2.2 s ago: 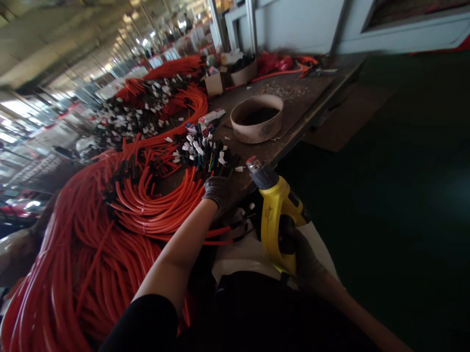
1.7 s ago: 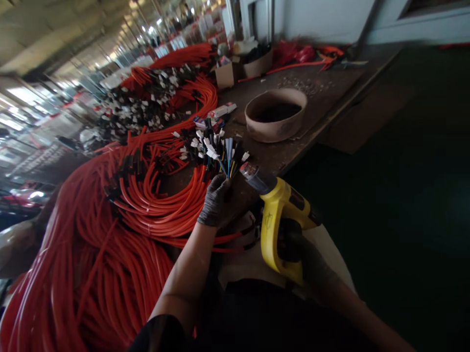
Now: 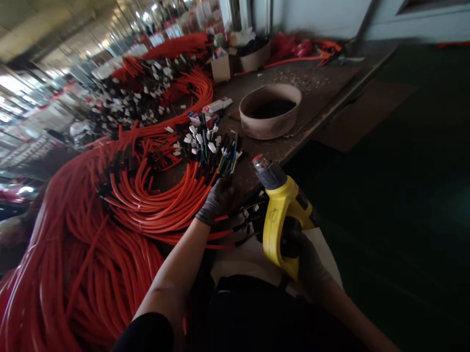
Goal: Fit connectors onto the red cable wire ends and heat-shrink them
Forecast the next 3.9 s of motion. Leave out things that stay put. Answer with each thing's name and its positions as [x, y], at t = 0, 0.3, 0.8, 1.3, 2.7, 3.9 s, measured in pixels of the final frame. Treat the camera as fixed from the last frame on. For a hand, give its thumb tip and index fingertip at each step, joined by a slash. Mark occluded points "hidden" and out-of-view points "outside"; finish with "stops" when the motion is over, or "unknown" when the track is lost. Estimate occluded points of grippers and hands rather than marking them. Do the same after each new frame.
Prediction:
yellow heat gun: [283, 205] [284, 205] [285, 204] [285, 205] [273, 205] [273, 206]
red cable with connectors: [226, 179] [234, 187] [235, 186] hidden hidden hidden
left hand: [235, 185]/[230, 182] [238, 189]/[238, 189] [240, 190]/[239, 186] unknown
right hand: [288, 229]/[285, 227] [288, 228]/[282, 224] [288, 229]/[282, 223] [289, 232]/[286, 229] [278, 228]/[277, 228] [278, 229]/[275, 229]

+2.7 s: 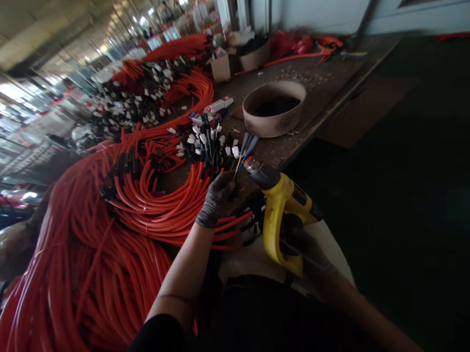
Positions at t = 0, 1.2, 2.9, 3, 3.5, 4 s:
red cable with connectors: hidden hidden [242, 173] [234, 171] [228, 175] [250, 200]
left hand: [238, 183]/[235, 176] [237, 180]/[234, 173] [249, 174]/[250, 178] [240, 170]/[237, 175] [233, 174]/[231, 178] [266, 199]/[260, 196]
right hand: [289, 226]/[287, 226] [289, 227]/[285, 227] [298, 231]/[294, 230] [291, 229]/[287, 228] [282, 225]/[279, 224] [291, 226]/[290, 224]

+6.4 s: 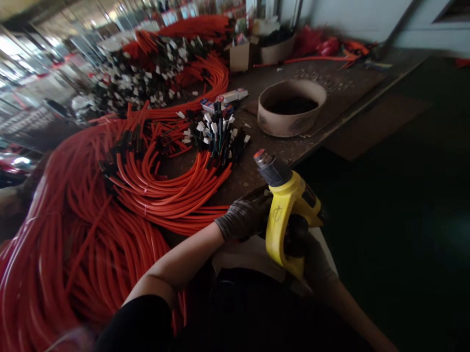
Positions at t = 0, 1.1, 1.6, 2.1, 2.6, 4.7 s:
yellow heat gun: [288, 200] [309, 199] [304, 199] [307, 201] [292, 202] [296, 206]
left hand: [264, 207]/[268, 193] [277, 158]/[265, 164] [270, 162]/[262, 166] [272, 177]/[271, 175] unknown
right hand: [294, 228]/[292, 225] [311, 226]/[304, 221] [306, 227]/[301, 218] [311, 231]/[304, 219] [298, 227]/[292, 222] [301, 232]/[296, 229]

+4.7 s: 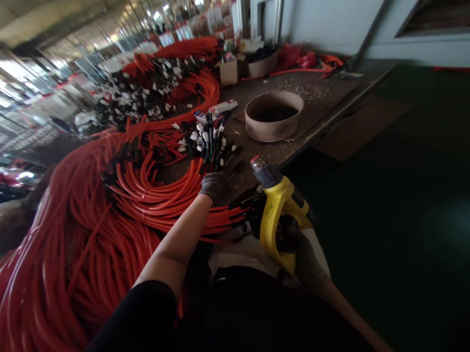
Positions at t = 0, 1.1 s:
yellow heat gun: [281, 203] [259, 196]
left hand: [233, 191]/[224, 184] [214, 174]/[216, 174]
right hand: [285, 227]/[282, 225] [262, 219]/[261, 218]

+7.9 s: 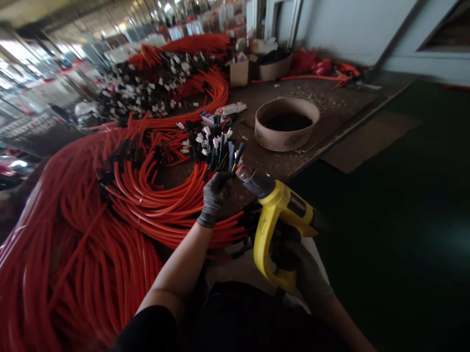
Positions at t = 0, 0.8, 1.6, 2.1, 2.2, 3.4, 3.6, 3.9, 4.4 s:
red cable with connectors: hidden hidden hidden hidden hidden [222, 187] [222, 187] [224, 184] [230, 178]
left hand: [234, 180]/[233, 180] [233, 179]/[235, 182] [224, 185]/[223, 183] [235, 180]/[233, 174] [236, 181]/[233, 176] [232, 207]/[227, 197] [227, 197]/[218, 191] [224, 196]/[222, 191] [239, 175]/[232, 180]
right hand: [284, 240]/[280, 238] [283, 236]/[281, 224] [286, 237]/[283, 233] [280, 232]/[278, 229] [281, 232]/[278, 228] [283, 235]/[279, 230] [282, 239]/[279, 235] [286, 240]/[283, 237] [282, 239]/[279, 235]

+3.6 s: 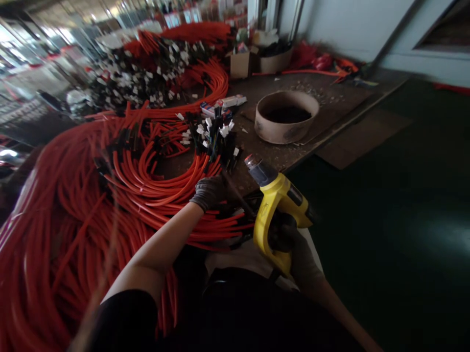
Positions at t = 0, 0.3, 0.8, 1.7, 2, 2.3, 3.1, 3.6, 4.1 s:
red cable with connectors: [222, 179] [224, 176] [231, 169] [232, 168] [243, 182] hidden hidden hidden hidden
left hand: [227, 189]/[218, 184] [225, 187]/[223, 183] [240, 166]/[233, 172] [245, 176]/[233, 173] [256, 188]/[251, 182] [229, 183]/[227, 177] [237, 171]/[229, 176] [234, 171]/[228, 175] [238, 174]/[234, 175]
right hand: [281, 226]/[278, 223] [285, 227]/[282, 225] [281, 226]/[278, 223] [277, 222]/[276, 212] [281, 224]/[281, 216] [280, 222]/[279, 219] [279, 222]/[278, 217] stops

